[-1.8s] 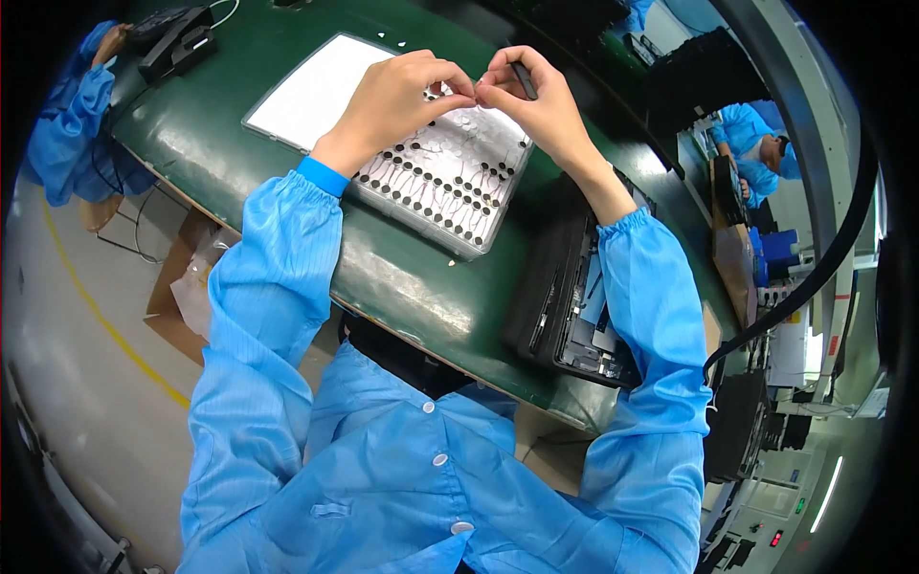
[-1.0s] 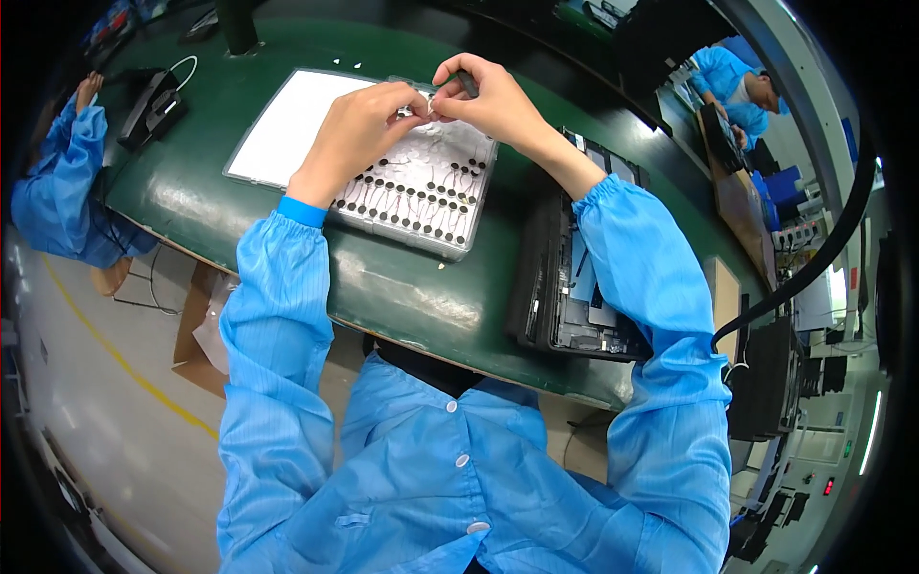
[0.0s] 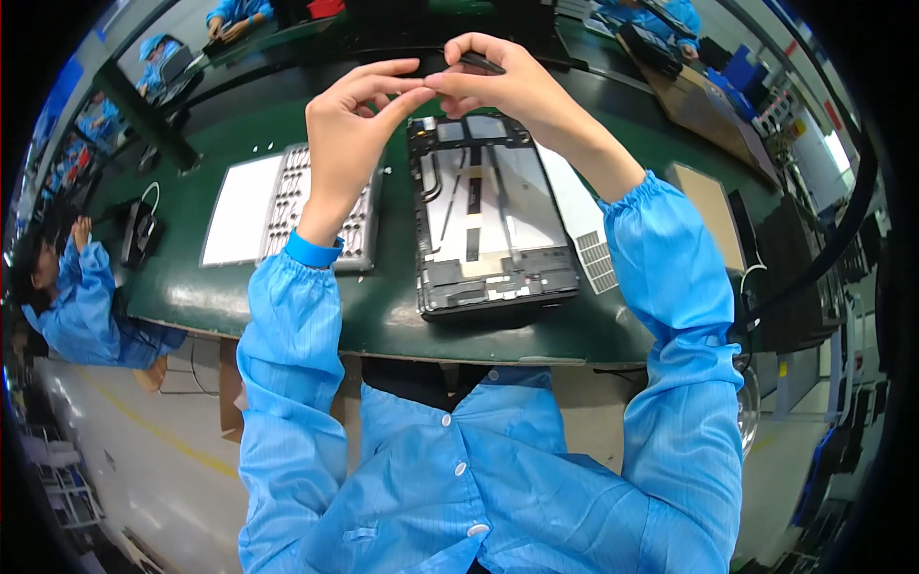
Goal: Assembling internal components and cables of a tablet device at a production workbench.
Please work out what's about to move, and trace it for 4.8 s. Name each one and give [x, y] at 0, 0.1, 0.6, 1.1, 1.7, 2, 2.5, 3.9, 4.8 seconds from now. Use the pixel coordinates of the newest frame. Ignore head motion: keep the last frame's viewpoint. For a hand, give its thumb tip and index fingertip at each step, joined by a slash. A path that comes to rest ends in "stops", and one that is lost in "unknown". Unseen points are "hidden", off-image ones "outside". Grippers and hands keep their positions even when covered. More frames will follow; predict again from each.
black tweezers: [481, 63] [519, 75] [536, 112] [525, 116] [527, 113] [546, 128] [597, 152] [621, 205] [632, 195]
open tablet chassis: [488, 212] [488, 212] [488, 212] [488, 212] [488, 212] [488, 212] [485, 180] [374, 85] [374, 85]
small round wired component: [435, 89] [466, 94] [513, 129] [499, 134] [497, 133] hidden hidden hidden hidden
left hand: [424, 93]/[421, 83] [459, 99]/[457, 89] [512, 135]/[502, 132] [501, 139]/[493, 137] [493, 133]/[483, 129] [463, 127]/[464, 95] [381, 196]/[382, 145] [570, 269]/[581, 257] [484, 182]/[504, 161]
right hand: [434, 83]/[446, 72] [473, 91]/[485, 78] [513, 128]/[516, 112] [497, 132]/[504, 111] [499, 134]/[507, 112] [522, 132]/[534, 121] [550, 151]/[586, 133] [615, 197]/[605, 204] [643, 184]/[624, 191]

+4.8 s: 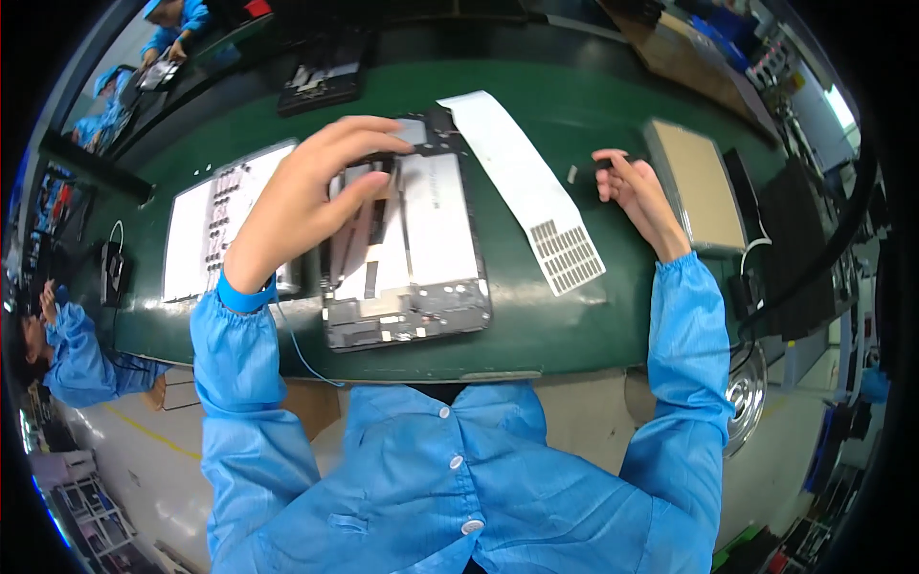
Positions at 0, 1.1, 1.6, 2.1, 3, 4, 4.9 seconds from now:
black tweezers: [600, 165] [410, 94] [517, 21] [581, 189] [536, 102] [477, 68] [251, 201]
small gray adhesive strip: [572, 174] [375, 134] hidden hidden hidden hidden hidden
left hand: [392, 184]/[416, 154] [356, 162]/[359, 147] [352, 159]/[361, 148] [541, 277]/[547, 251] [395, 149]/[400, 125] [423, 161]/[429, 136] [190, 178]/[198, 172]
right hand: [613, 152]/[591, 161] [389, 90]/[405, 103] [496, 22]/[489, 29] [570, 187]/[568, 191] [519, 92]/[514, 111] [463, 59]/[461, 63] [266, 200]/[250, 203]

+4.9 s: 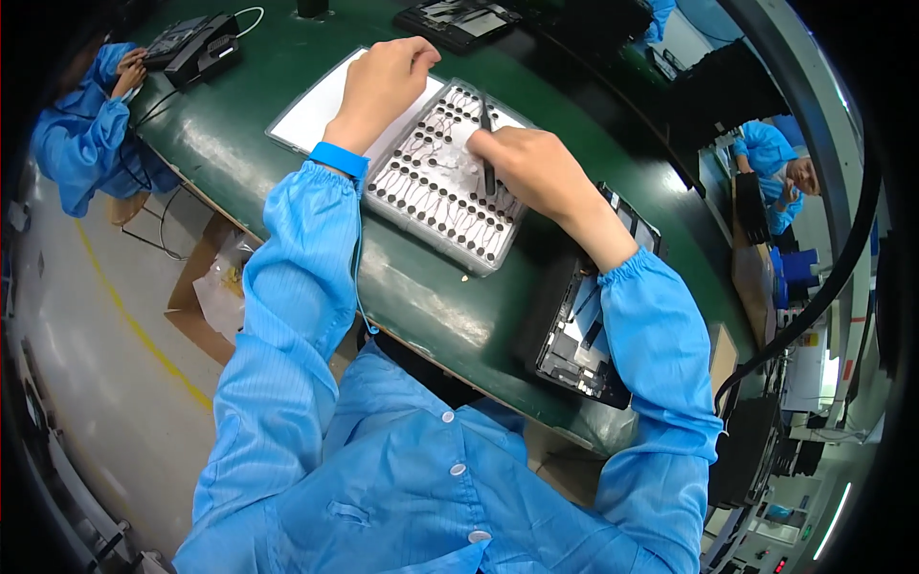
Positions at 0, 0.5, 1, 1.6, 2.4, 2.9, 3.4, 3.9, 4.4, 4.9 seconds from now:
black tweezers: [487, 146] [557, 109] [562, 107] [564, 105] [726, 236] [700, 240] [710, 246] [677, 239] [662, 245] [659, 247]
small round wired component: hidden [502, 117] [504, 123] [511, 119] [705, 212] [675, 230] [682, 238] [653, 239] [642, 252] [636, 253]
left hand: [431, 55]/[435, 56] [497, 125]/[490, 111] [495, 130]/[493, 121] [471, 131]/[476, 121] [708, 207]/[718, 190] [659, 200]/[662, 189] [674, 241]/[676, 228] [648, 249]/[644, 241] [644, 264]/[637, 257] [639, 257]/[637, 248]
right hand: [497, 160]/[488, 149] [513, 113]/[537, 103] [518, 112]/[540, 100] [525, 106]/[547, 101] [716, 221]/[708, 212] [691, 231]/[693, 229] [703, 236]/[696, 230] [660, 238]/[660, 231] [644, 250]/[645, 235] [639, 251]/[647, 236]

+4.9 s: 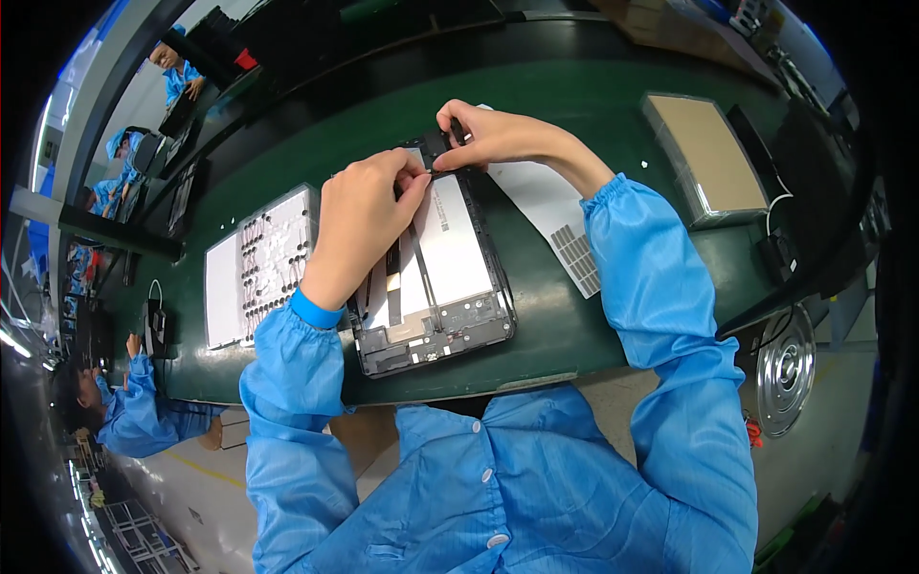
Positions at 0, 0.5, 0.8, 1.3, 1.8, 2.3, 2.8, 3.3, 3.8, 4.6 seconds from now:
black tweezers: [457, 132] [464, 128] [470, 131] [520, 144] [536, 144] [550, 144] [563, 144] [579, 184] [573, 173] [400, 131]
open tablet chassis: [428, 258] [428, 258] [428, 258] [428, 258] [342, 103] [247, 172] stops
small gray adhesive strip: hidden hidden hidden hidden hidden hidden hidden hidden [544, 208] [382, 174]
left hand: [423, 177]/[416, 172] [421, 166]/[408, 166] [424, 169]/[413, 174] [372, 197]/[347, 156] [362, 212]/[333, 188] [404, 228]/[365, 189] [481, 255]/[497, 248] [521, 267]/[541, 252] [519, 257]/[535, 240] [363, 209]/[354, 183]
right hand: [431, 166]/[446, 136] [436, 164]/[454, 132] [439, 162]/[460, 137] [480, 165]/[505, 148] [411, 43]/[428, 28] [409, 66]/[420, 56] [542, 162]/[532, 143] [562, 188]/[558, 195] [566, 173]/[559, 182] [380, 131]/[395, 137]

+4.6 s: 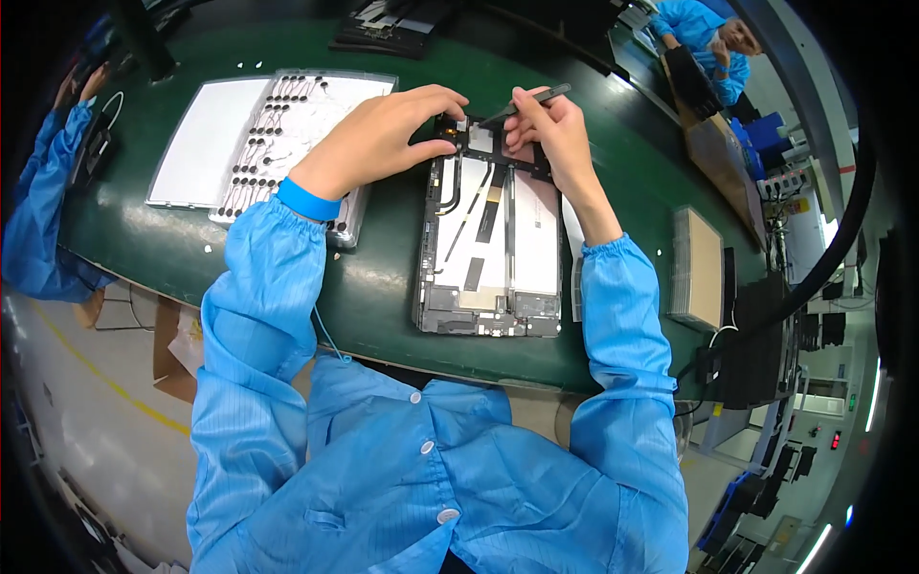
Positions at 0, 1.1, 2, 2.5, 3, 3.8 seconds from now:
black tweezers: [524, 105] [621, 225] [618, 228] [567, 131] [562, 131] [477, 96]
small gray adhesive strip: hidden hidden [583, 241] [522, 150] [517, 150] hidden
left hand: [448, 145]/[456, 115] [540, 233]/[560, 224] [568, 280]/[563, 264] [506, 155]/[515, 143] [509, 164]/[524, 149] [371, 97]/[375, 89]
right hand: [513, 92]/[510, 103] [618, 214]/[608, 214] [623, 219]/[607, 224] [570, 118]/[554, 128] [561, 120]/[548, 129] [464, 94]/[444, 78]

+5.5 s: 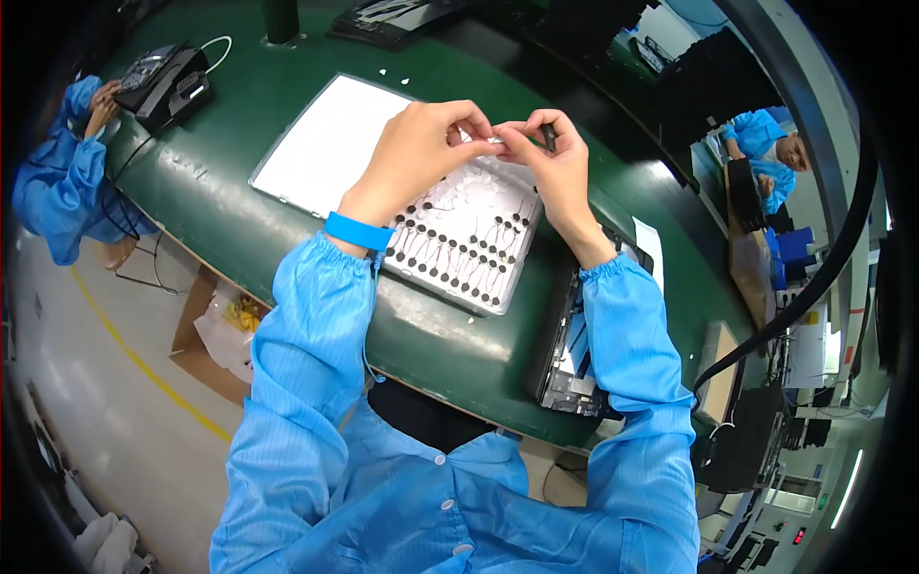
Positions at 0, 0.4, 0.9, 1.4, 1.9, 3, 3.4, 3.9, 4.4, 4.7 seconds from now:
black tweezers: [549, 136] [547, 137] [545, 138] [542, 131] [671, 179] [651, 268] [649, 259] [644, 245] [654, 326] [693, 304]
open tablet chassis: [589, 327] [589, 327] [589, 327] [589, 327] [589, 327] [589, 327] [589, 327] [589, 327] [589, 327] [628, 306]
small round wired component: [495, 139] [495, 145] [494, 143] [494, 143] [623, 157] [632, 264] [625, 269] [621, 262] hidden hidden
left hand: [494, 148]/[483, 135] [487, 154]/[480, 141] [490, 158]/[482, 143] [468, 165]/[470, 150] [602, 166]/[601, 145] [629, 273]/[621, 266] [628, 273]/[623, 264] [624, 266]/[616, 256] [617, 265]/[629, 235] [611, 245]/[600, 193]
right hand: [509, 130]/[524, 125] [508, 130]/[522, 125] [511, 129]/[522, 125] [511, 127]/[520, 124] [639, 161]/[647, 156] [633, 267]/[645, 255] [629, 265]/[641, 244] [620, 266]/[634, 236] [643, 310]/[652, 310] [666, 294]/[688, 292]

